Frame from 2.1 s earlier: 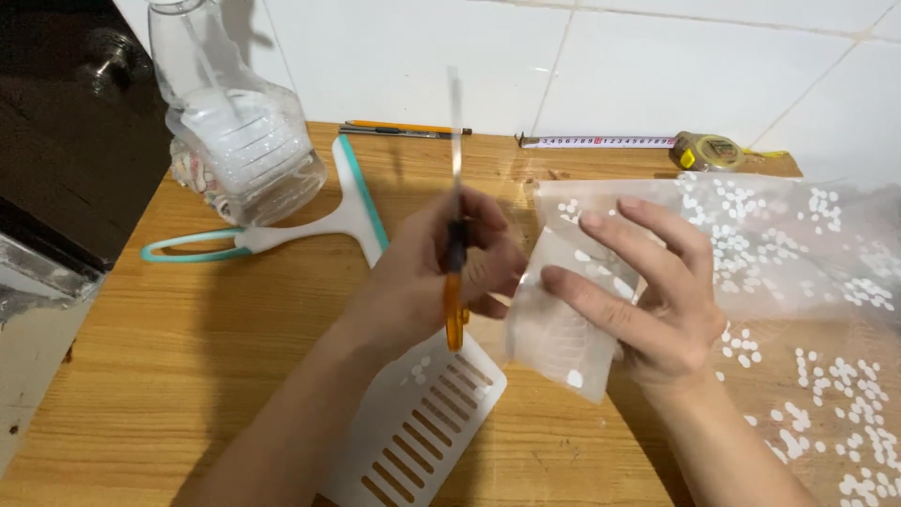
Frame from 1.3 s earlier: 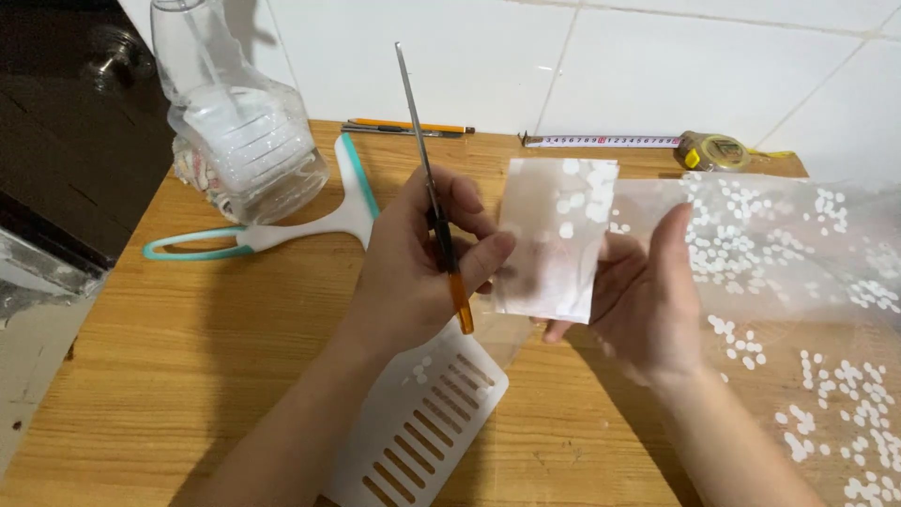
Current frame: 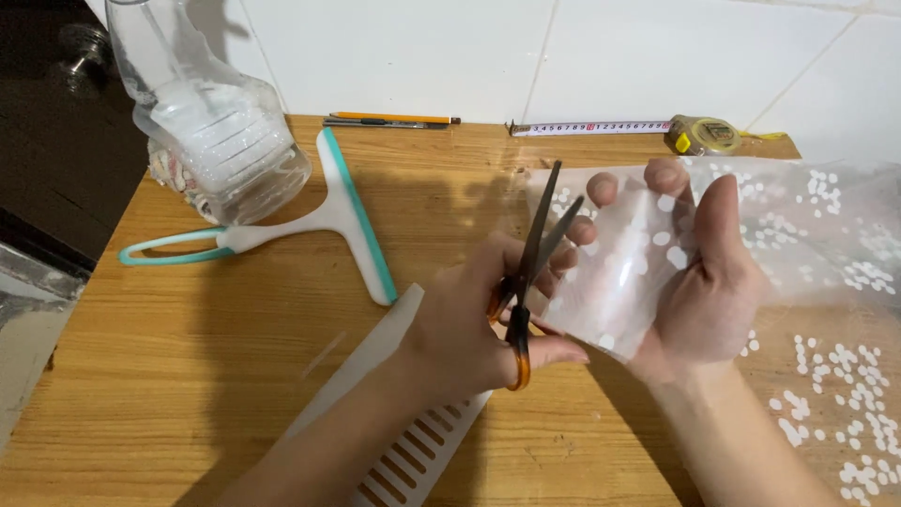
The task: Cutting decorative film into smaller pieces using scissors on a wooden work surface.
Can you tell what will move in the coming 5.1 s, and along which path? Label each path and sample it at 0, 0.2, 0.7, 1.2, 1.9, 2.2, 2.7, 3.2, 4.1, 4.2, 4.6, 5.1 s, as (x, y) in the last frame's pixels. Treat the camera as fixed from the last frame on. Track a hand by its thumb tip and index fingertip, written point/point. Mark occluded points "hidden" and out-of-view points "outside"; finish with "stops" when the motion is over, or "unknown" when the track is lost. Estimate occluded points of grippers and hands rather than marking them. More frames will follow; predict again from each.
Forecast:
scissors with orange and black handles: (524, 286) (523, 293) (518, 289) (511, 282) (491, 266) (465, 260) (462, 251) (459, 262) (472, 261) (475, 255) (410, 208) (389, 210)
small piece of frosted dotted film: (619, 268) (617, 276) (622, 281) (616, 281) (612, 266) (598, 245) (598, 234) (628, 228) (541, 356) (533, 338) (559, 248) (552, 239)
left hand: (580, 365)/(533, 282) (592, 371)/(540, 289) (588, 378)/(537, 292) (574, 340)/(533, 289) (560, 312)/(514, 282) (552, 309)/(497, 260) (543, 300)/(487, 258) (553, 333)/(503, 268) (509, 345)/(502, 282) (491, 319)/(501, 274) (491, 243)/(444, 212) (483, 230)/(425, 207)
right hand: (728, 181)/(664, 194) (741, 187)/(670, 203) (741, 194)/(678, 232) (730, 196)/(669, 241) (827, 229)/(639, 140) (750, 237)/(533, 197) (558, 268)/(550, 268) (595, 247)/(595, 254) (536, 382)/(556, 387) (545, 368)/(531, 367) (564, 274)/(552, 259) (570, 253)/(551, 244)

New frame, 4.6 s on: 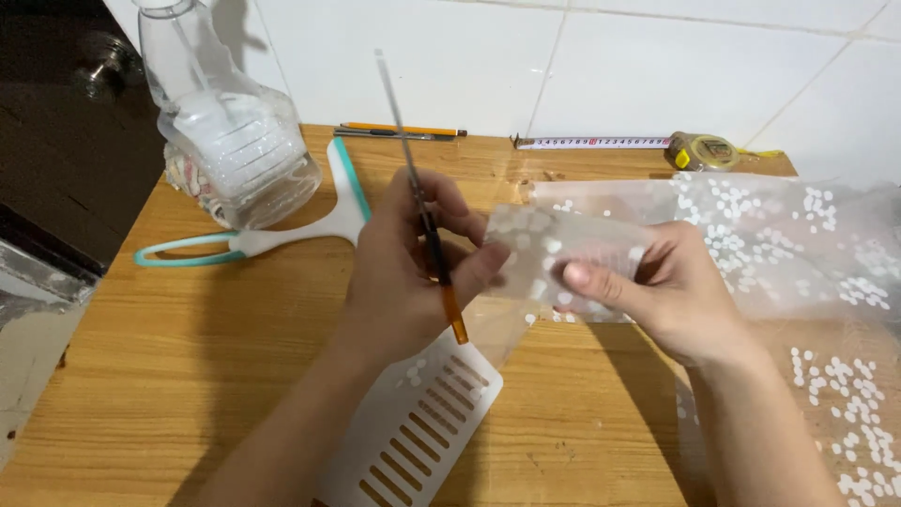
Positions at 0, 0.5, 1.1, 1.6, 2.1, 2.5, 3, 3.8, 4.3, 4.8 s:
scissors with orange and black handles: (425, 215) (406, 217) (409, 219) (399, 212) (404, 206) (413, 208) (467, 231) (506, 282) stops
small piece of frosted dotted film: (566, 256) (560, 248) (566, 248) (570, 246) (551, 261) (546, 255) (616, 231) (676, 214) stops
left hand: (501, 250)/(458, 220) (495, 238)/(440, 215) (499, 243)/(445, 218) (485, 235)/(433, 210) (480, 237)/(443, 204) (484, 248)/(447, 223) (524, 277)/(507, 235) (513, 343)/(525, 300) (520, 343)/(527, 300) (495, 329)/(518, 305)
right hand: (570, 282)/(558, 268) (576, 262)/(557, 253) (588, 251)/(566, 247) (587, 252)/(566, 250) (565, 276)/(561, 257) (578, 265)/(550, 266) (569, 246)/(570, 245) (624, 224)/(632, 231) (631, 226)/(644, 226) (634, 228)/(648, 211)

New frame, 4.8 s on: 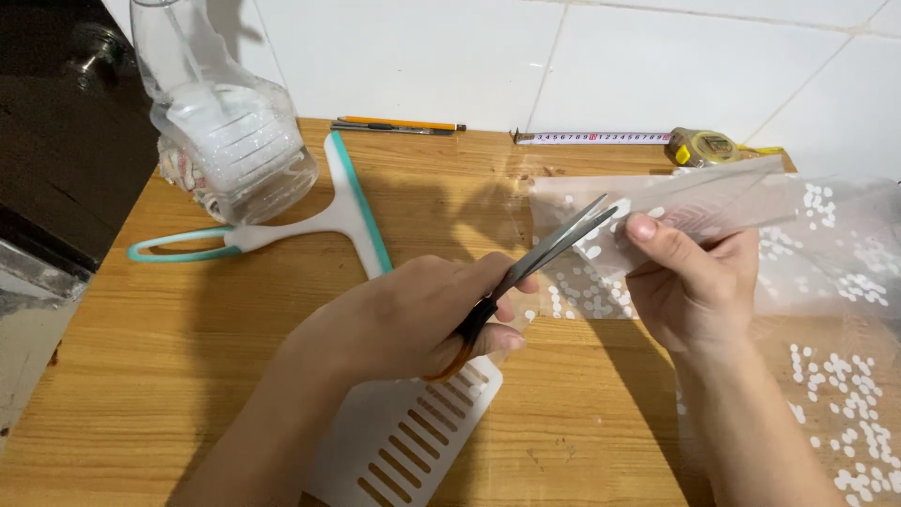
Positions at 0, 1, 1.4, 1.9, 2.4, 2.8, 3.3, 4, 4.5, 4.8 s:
scissors with orange and black handles: (504, 284) (504, 285) (505, 286) (506, 286) (504, 287) (505, 288) (474, 261) (456, 222) (431, 217) (401, 187)
small piece of frosted dotted film: (676, 215) (674, 218) (675, 218) (665, 225) (652, 230) (646, 234) (638, 235) (581, 280) (563, 300) (564, 296)
left hand: (495, 326)/(519, 302) (470, 330)/(527, 299) (486, 337)/(532, 299) (462, 339)/(532, 307) (495, 340)/(536, 303) (467, 337)/(538, 306) (517, 333)/(526, 253) (527, 292)/(499, 244) (507, 270)/(476, 225) (465, 221)/(445, 177)
right hand: (637, 224)/(651, 207) (633, 230)/(649, 229) (633, 228)/(643, 231) (624, 236)/(628, 235) (616, 241)/(621, 242) (604, 246)/(612, 243) (602, 245)/(603, 247) (549, 305)/(549, 283) (537, 328)/(547, 303) (538, 320)/(546, 295)

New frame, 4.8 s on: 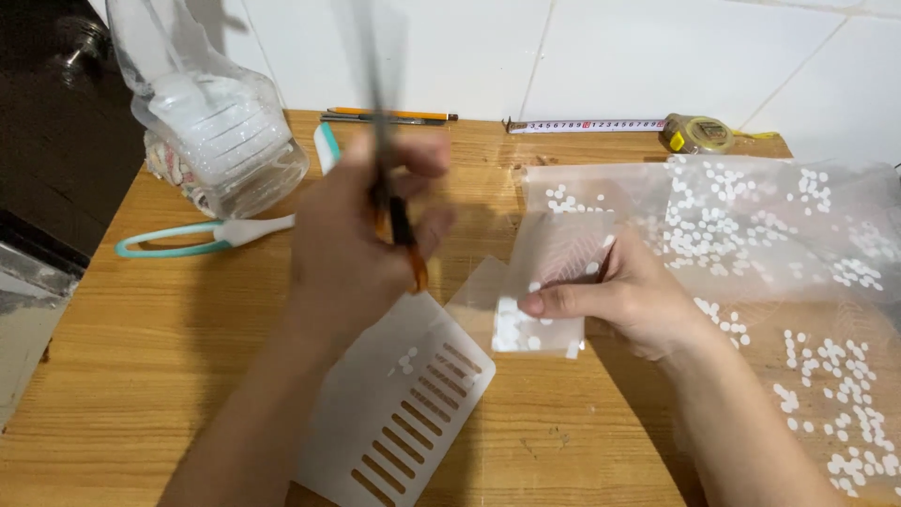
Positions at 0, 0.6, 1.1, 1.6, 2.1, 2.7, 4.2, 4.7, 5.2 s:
scissors with orange and black handles: (386, 176) (437, 216) (495, 280) (484, 225) (518, 307) (440, 226) (414, 207) (437, 215) (491, 259)
small piece of frosted dotted film: (555, 284) (549, 255) (550, 348) (559, 262) (598, 258) (564, 305) (534, 239) (583, 216) (613, 214)
left hand: (451, 210)/(430, 166) (489, 251)/(477, 218) (491, 332)/(518, 288) (542, 316)/(507, 230) (497, 308)/(542, 275) (514, 263)/(488, 213) (484, 228)/(448, 214) (488, 260)/(476, 206) (503, 325)/(491, 273)
right hand: (528, 310)/(536, 284) (552, 269)/(526, 250) (523, 340)/(488, 347) (550, 279)/(537, 177) (604, 276)/(604, 186) (545, 338)/(508, 182) (530, 263)/(505, 240) (577, 223)/(565, 228) (613, 219)/(610, 231)

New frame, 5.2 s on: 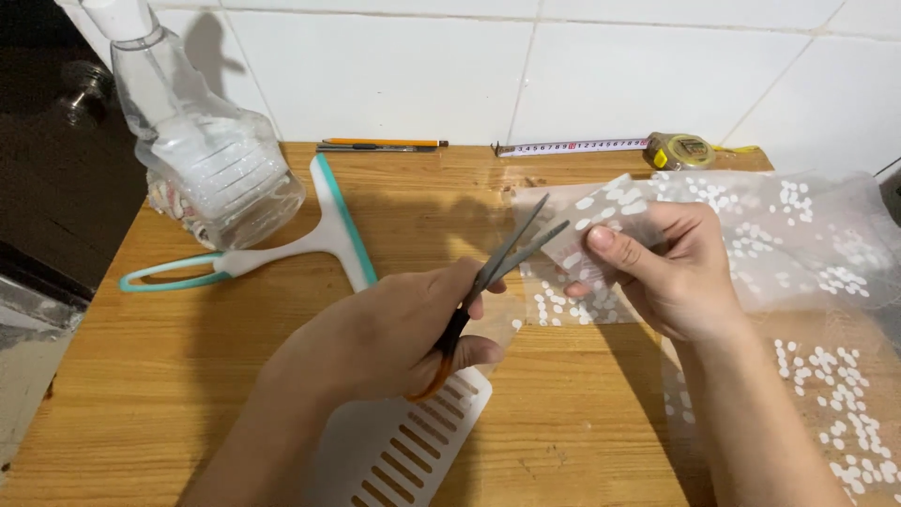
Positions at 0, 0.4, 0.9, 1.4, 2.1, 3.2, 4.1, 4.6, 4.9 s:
small piece of frosted dotted film: (594, 237) (592, 241) (588, 243) (590, 243) (588, 243) (581, 252) (563, 264) stops
left hand: (493, 348)/(481, 296) (487, 339)/(470, 303) (490, 337)/(468, 304) (493, 342)/(466, 307) (486, 336)/(465, 301) (485, 338)/(472, 296) stops
right hand: (594, 241)/(593, 252) (584, 246)/(586, 256) (581, 249)/(580, 255) (582, 245)/(587, 260) (579, 248)/(581, 256) (568, 255)/(566, 255) (552, 266)/(547, 260) (545, 265)/(537, 265) (543, 267)/(539, 265)

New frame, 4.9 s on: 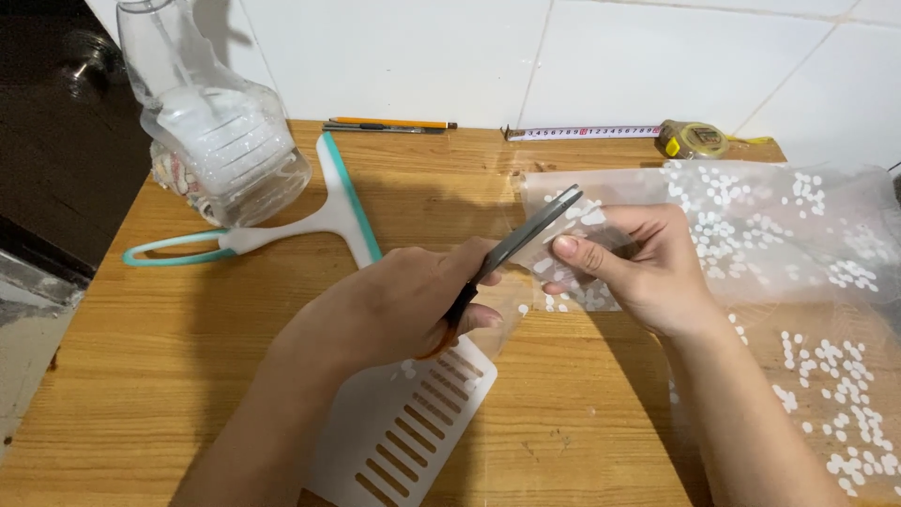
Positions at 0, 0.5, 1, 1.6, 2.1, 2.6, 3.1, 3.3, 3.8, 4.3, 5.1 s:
scissors with orange and black handles: (491, 262) (491, 261) (489, 261) (443, 223) (423, 218) (388, 199) (418, 224) (416, 221) (426, 231) (434, 261) (450, 292)
small piece of frosted dotted film: (569, 246) (555, 258) (551, 260) (552, 252) (527, 314) (538, 308) (544, 312) (548, 308) (541, 309) (568, 271) (582, 278)
left hand: (495, 315)/(483, 281) (499, 320)/(489, 268) (500, 320)/(486, 272) (498, 283)/(489, 200) (481, 279)/(471, 227) (468, 246)/(443, 198) (486, 275)/(470, 232) (485, 275)/(470, 232) (489, 286)/(478, 243) (460, 315)/(466, 278) (407, 326)/(469, 327)
right hand: (555, 250)/(550, 249) (540, 260)/(528, 256) (533, 262)/(521, 259) (546, 250)/(545, 266) (571, 279)/(478, 279) (534, 295)/(486, 333) (535, 344)/(480, 308) (537, 340)/(489, 311) (530, 332)/(485, 304) (535, 261)/(508, 267) (558, 268)/(542, 303)

